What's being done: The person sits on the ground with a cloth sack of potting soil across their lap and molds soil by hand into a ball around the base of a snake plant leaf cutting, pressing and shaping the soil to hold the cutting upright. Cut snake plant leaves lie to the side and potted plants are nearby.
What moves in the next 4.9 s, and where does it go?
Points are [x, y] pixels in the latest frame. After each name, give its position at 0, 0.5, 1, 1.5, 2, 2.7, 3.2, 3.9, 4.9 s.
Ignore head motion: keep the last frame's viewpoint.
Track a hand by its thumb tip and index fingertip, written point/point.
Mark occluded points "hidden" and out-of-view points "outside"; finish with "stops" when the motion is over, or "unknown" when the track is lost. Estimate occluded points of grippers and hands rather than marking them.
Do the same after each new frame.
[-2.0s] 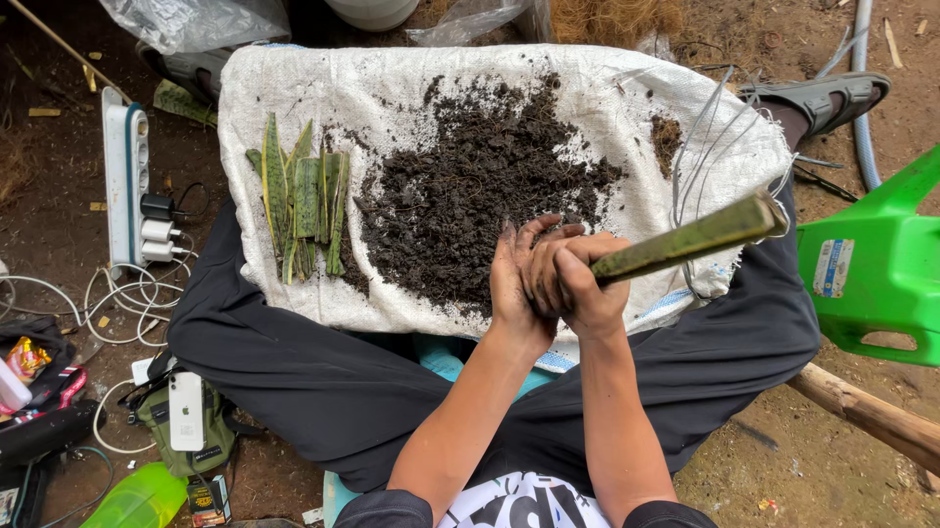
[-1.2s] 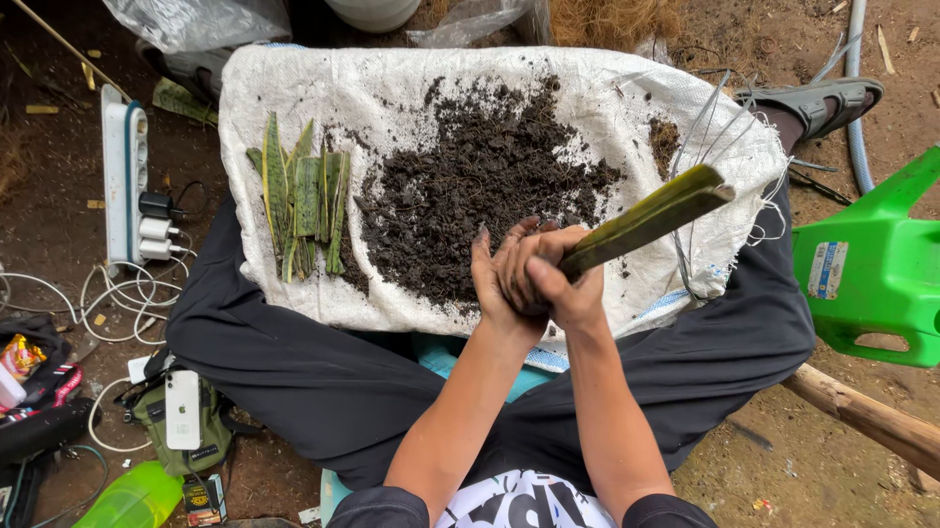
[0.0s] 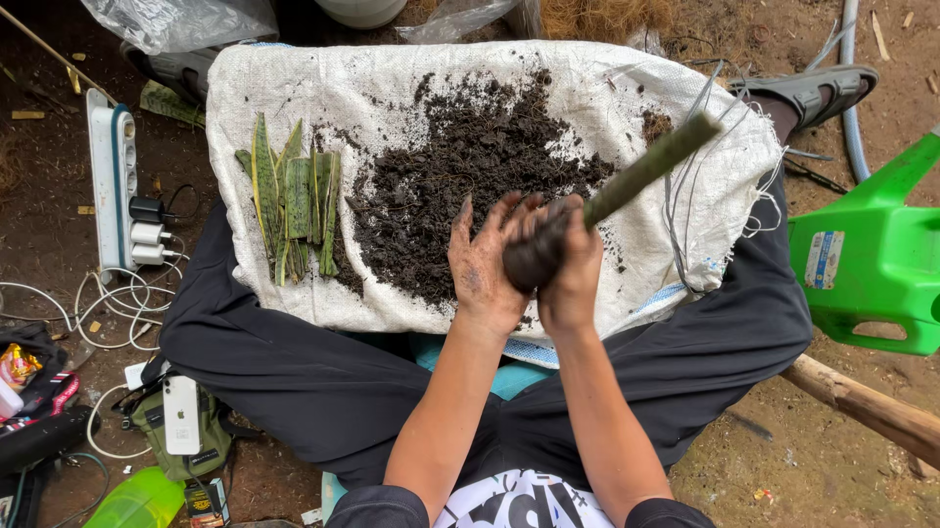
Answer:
snake plant cutting with soil ball: [593, 211] [593, 266] [587, 209] [603, 248] [581, 217] [599, 206] [608, 273] [611, 268] [590, 266]
left hand: [465, 209]/[517, 203] [486, 219]/[540, 213] [461, 212]/[524, 199] [497, 225]/[559, 218] [477, 199]/[534, 204] [482, 206]/[537, 191] [473, 226]/[539, 216] [484, 217]/[550, 218] [463, 213]/[535, 206]
right hand: [570, 219]/[554, 224] [517, 280]/[549, 286] [611, 194]/[573, 201] [536, 263]/[556, 278] [533, 255]/[534, 207] [582, 208]/[565, 211] [551, 301]/[565, 299] [551, 294]/[557, 281] [512, 277]/[531, 289]

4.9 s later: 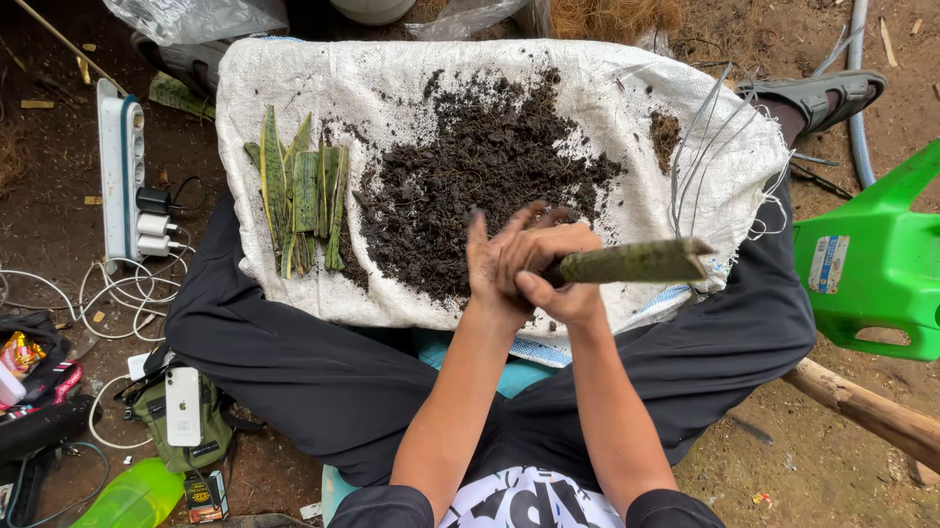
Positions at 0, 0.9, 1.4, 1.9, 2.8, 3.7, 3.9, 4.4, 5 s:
snake plant cutting with soil ball: [595, 265] [594, 213] [585, 221] [643, 264] [641, 263] [635, 265] [642, 248] [629, 261] [636, 255]
left hand: [468, 210]/[540, 205] [460, 213]/[535, 195] [432, 239]/[476, 167] [453, 231]/[513, 164] [517, 286]/[551, 181] [474, 200]/[580, 184] [455, 230]/[522, 177] [443, 196]/[536, 161] [453, 216]/[528, 172]
right hand: [517, 275]/[536, 287] [533, 228]/[537, 234] [524, 260]/[540, 212] [608, 236]/[597, 261] [614, 246]/[593, 276] [580, 304]/[581, 310] [598, 230]/[589, 280] [567, 255]/[552, 234] [611, 243]/[595, 279]

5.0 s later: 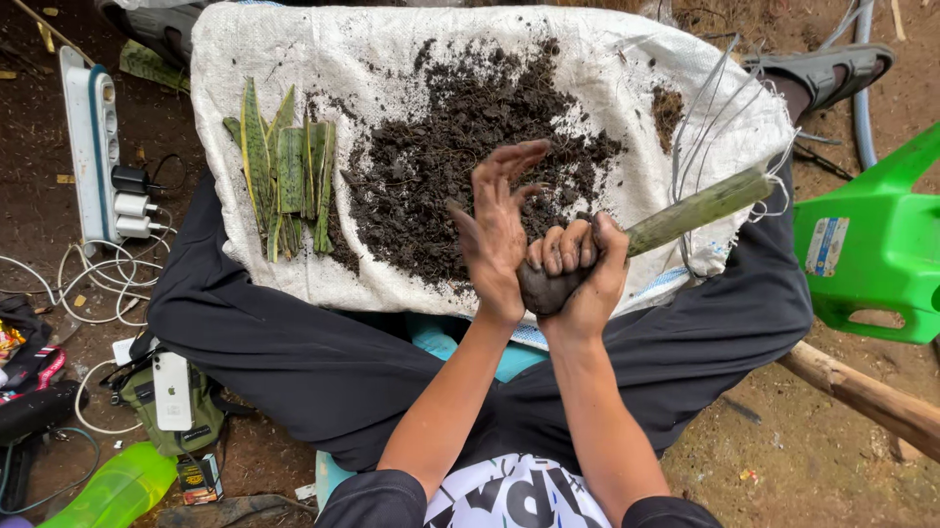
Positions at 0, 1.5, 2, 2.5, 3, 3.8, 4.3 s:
snake plant cutting with soil ball: [634, 239] [620, 237] [614, 233] [608, 202] [537, 148] [495, 153] [505, 150]
left hand: [447, 198]/[525, 152] [468, 233]/[505, 143] [462, 277]/[475, 176] [512, 229]/[503, 164] [509, 180]/[548, 171] [476, 182]/[519, 175] [470, 195]/[522, 169]
right hand: [609, 226]/[591, 263] [601, 221]/[606, 268] [605, 246]/[591, 283] [571, 201]/[565, 241] [592, 158]/[554, 127] [542, 197]/[547, 186] [514, 199]/[527, 174]

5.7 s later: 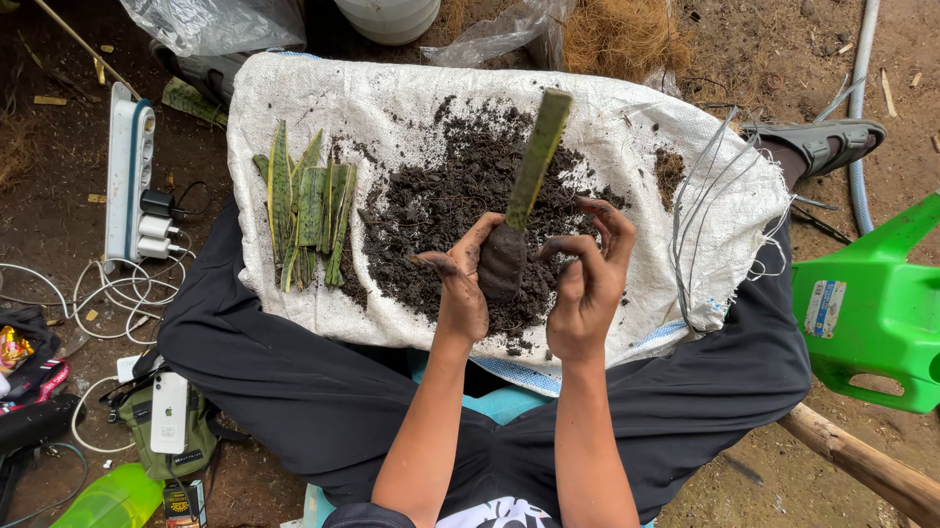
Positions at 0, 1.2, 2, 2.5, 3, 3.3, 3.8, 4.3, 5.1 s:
snake plant cutting with soil ball: [519, 210] [514, 199] [544, 220] [587, 247] [561, 201] [543, 188] [483, 169] [500, 173] [511, 173]
left hand: [431, 256]/[515, 227] [512, 230]/[529, 217] [518, 240]/[543, 242] [491, 277]/[482, 222] [487, 244]/[520, 194] [496, 222]/[538, 209] [491, 223]/[483, 186] [527, 234]/[492, 192] [535, 236]/[493, 194]
right hand: [575, 259]/[541, 250] [570, 240]/[549, 207] [566, 255]/[541, 201] [534, 246]/[540, 275] [626, 247]/[561, 211] [558, 260]/[553, 210] [532, 254]/[540, 231] stops

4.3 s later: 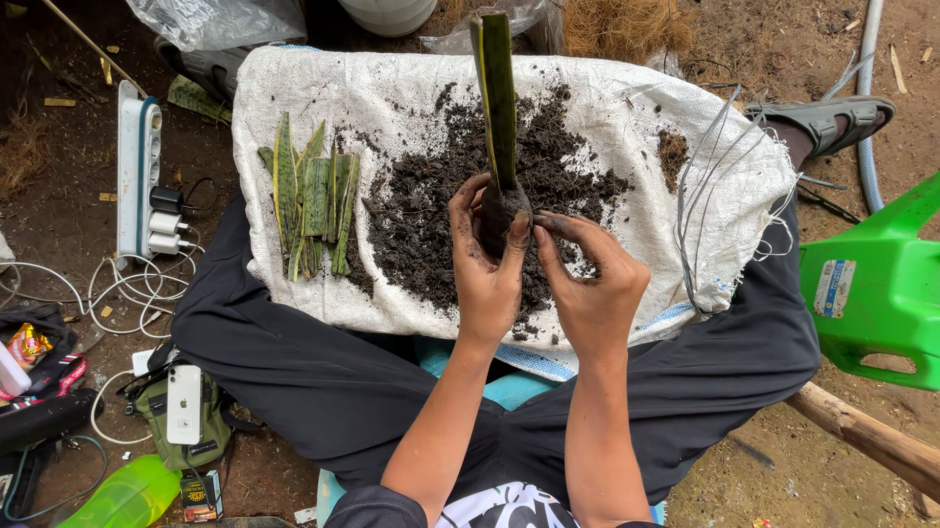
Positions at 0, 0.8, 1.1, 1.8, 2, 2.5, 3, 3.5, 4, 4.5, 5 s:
snake plant cutting with soil ball: [502, 158] [514, 158] [525, 163] [478, 158] [482, 159] [516, 165] [532, 169] [487, 163] [491, 165] [529, 172] [509, 173]
left hand: [530, 219]/[495, 178] [539, 221]/[496, 180] [545, 223]/[506, 184] [499, 205]/[479, 173] [496, 211]/[483, 179] [533, 218]/[505, 183] [543, 225]/[515, 190] [499, 216]/[494, 179] [498, 218]/[497, 182] [529, 227]/[518, 194] [515, 220]/[513, 190]
right hand: [539, 233]/[549, 215] [537, 238]/[548, 220] [539, 239]/[549, 220] [552, 231]/[555, 213] [545, 230]/[553, 212] [544, 233]/[555, 220] [543, 234]/[560, 220] [634, 230]/[666, 199] [551, 236]/[559, 215] [545, 236]/[559, 226] [601, 207]/[604, 208]

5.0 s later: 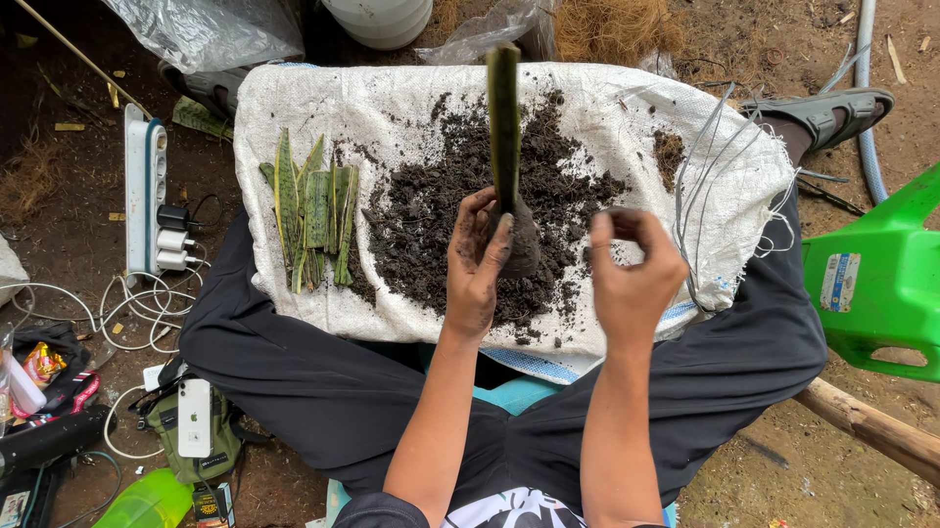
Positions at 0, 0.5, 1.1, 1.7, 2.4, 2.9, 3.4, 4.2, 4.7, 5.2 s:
snake plant cutting with soil ball: [505, 179] [478, 172] [455, 174] [464, 167] [456, 168] [456, 167] [480, 168] [461, 168] [452, 175] [481, 176]
left hand: [513, 225]/[510, 196] [479, 220]/[485, 185] [479, 212]/[457, 181] [492, 210]/[468, 180] [474, 213]/[466, 180] [473, 212]/[464, 182] [499, 215]/[484, 183] [476, 214]/[471, 182] [471, 214]/[469, 184] [491, 219]/[495, 189]
right hand: [598, 210]/[602, 210] [584, 233]/[602, 198] [509, 253]/[517, 231] [510, 254]/[523, 235] [595, 215]/[624, 195] [524, 250]/[533, 230] [522, 250]/[537, 229] [635, 224]/[661, 197] [523, 258]/[531, 231] [513, 276]/[523, 250]

